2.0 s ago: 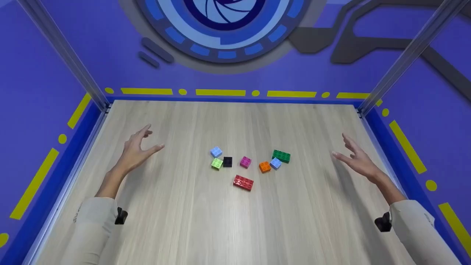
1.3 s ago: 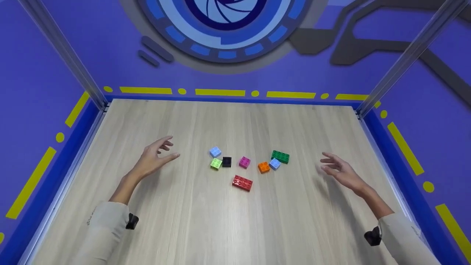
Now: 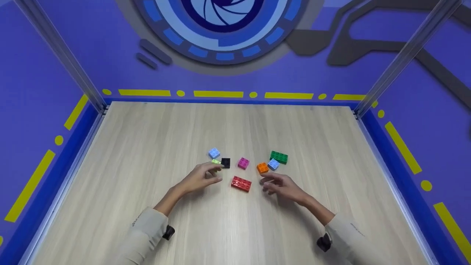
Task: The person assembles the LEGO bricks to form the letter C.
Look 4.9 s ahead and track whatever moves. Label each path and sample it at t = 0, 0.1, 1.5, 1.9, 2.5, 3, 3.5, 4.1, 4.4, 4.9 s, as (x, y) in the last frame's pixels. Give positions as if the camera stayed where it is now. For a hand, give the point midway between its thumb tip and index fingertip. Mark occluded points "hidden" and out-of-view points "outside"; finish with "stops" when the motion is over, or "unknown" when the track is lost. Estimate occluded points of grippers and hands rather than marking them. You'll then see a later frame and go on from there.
light blue square LEGO brick: (273, 164) (273, 164) (273, 164) (273, 164) (273, 165) (273, 168) (273, 168) (273, 174) (274, 172) (267, 176)
left hand: (226, 175) (229, 176) (241, 185) (242, 185) stops
right hand: (266, 182) (263, 181) (251, 186) (260, 180) (280, 166) (277, 170) (275, 171) (273, 177) (275, 176) (268, 179)

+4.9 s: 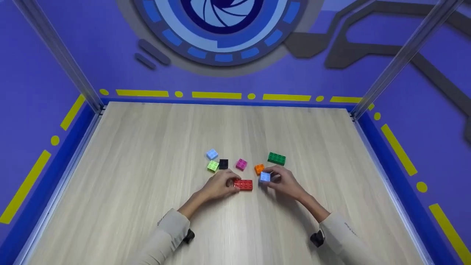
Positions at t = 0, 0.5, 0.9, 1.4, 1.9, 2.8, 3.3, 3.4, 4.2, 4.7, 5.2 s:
light blue square LEGO brick: (265, 177) (258, 180) (255, 181) stops
left hand: (243, 187) (241, 188) (242, 188) (242, 188) (242, 187) (242, 187) (241, 187) (240, 185) (218, 168) (218, 171) (218, 173)
right hand: (266, 180) (258, 184) (256, 184) (255, 185) (255, 186) (255, 187) (251, 187) stops

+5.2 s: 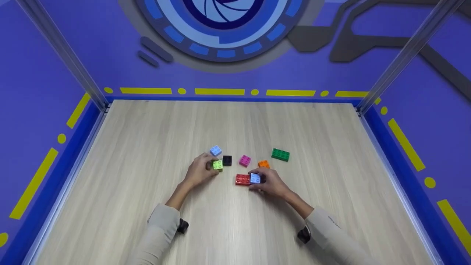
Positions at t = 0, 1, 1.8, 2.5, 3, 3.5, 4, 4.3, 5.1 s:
lime green square LEGO brick: (218, 165) (232, 170) (237, 177) stops
left hand: (221, 169) (236, 174) (241, 181) (241, 182) (241, 183) (242, 162) (248, 164) (248, 164) (242, 166)

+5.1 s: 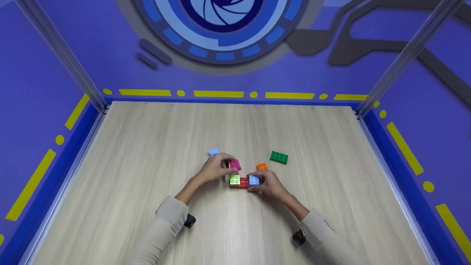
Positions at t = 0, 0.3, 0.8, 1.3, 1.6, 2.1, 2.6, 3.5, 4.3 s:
magenta square LEGO brick: (235, 165) (231, 167) (231, 177) (234, 177) stops
left hand: (240, 168) (235, 170) (236, 180) (239, 181) (240, 181) (241, 182) (241, 182) (230, 164) (229, 169)

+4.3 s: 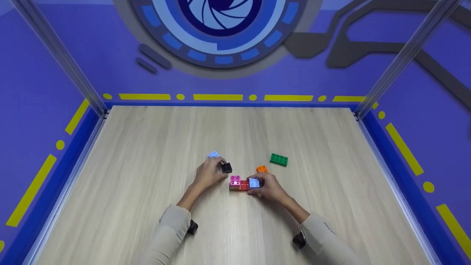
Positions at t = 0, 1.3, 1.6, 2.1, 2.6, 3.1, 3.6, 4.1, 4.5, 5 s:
black square LEGO brick: (227, 168) (232, 176) stops
left hand: (229, 172) (236, 180) (237, 181) (238, 181) (239, 181) (239, 182) (240, 182) (238, 179) (217, 162) (220, 161)

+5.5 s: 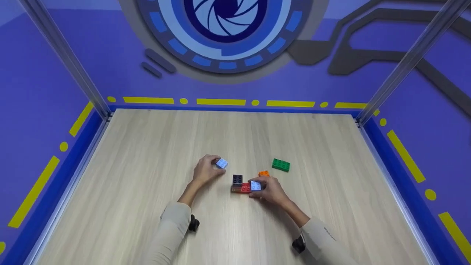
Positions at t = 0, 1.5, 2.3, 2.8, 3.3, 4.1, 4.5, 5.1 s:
light blue square LEGO brick: (222, 163) (237, 173) stops
left hand: (225, 168) (240, 178) (241, 177) (242, 179) (243, 180) (242, 182) stops
right hand: (252, 191) (251, 187) (250, 187) (251, 187) (251, 187) (251, 187) (251, 188) (259, 183)

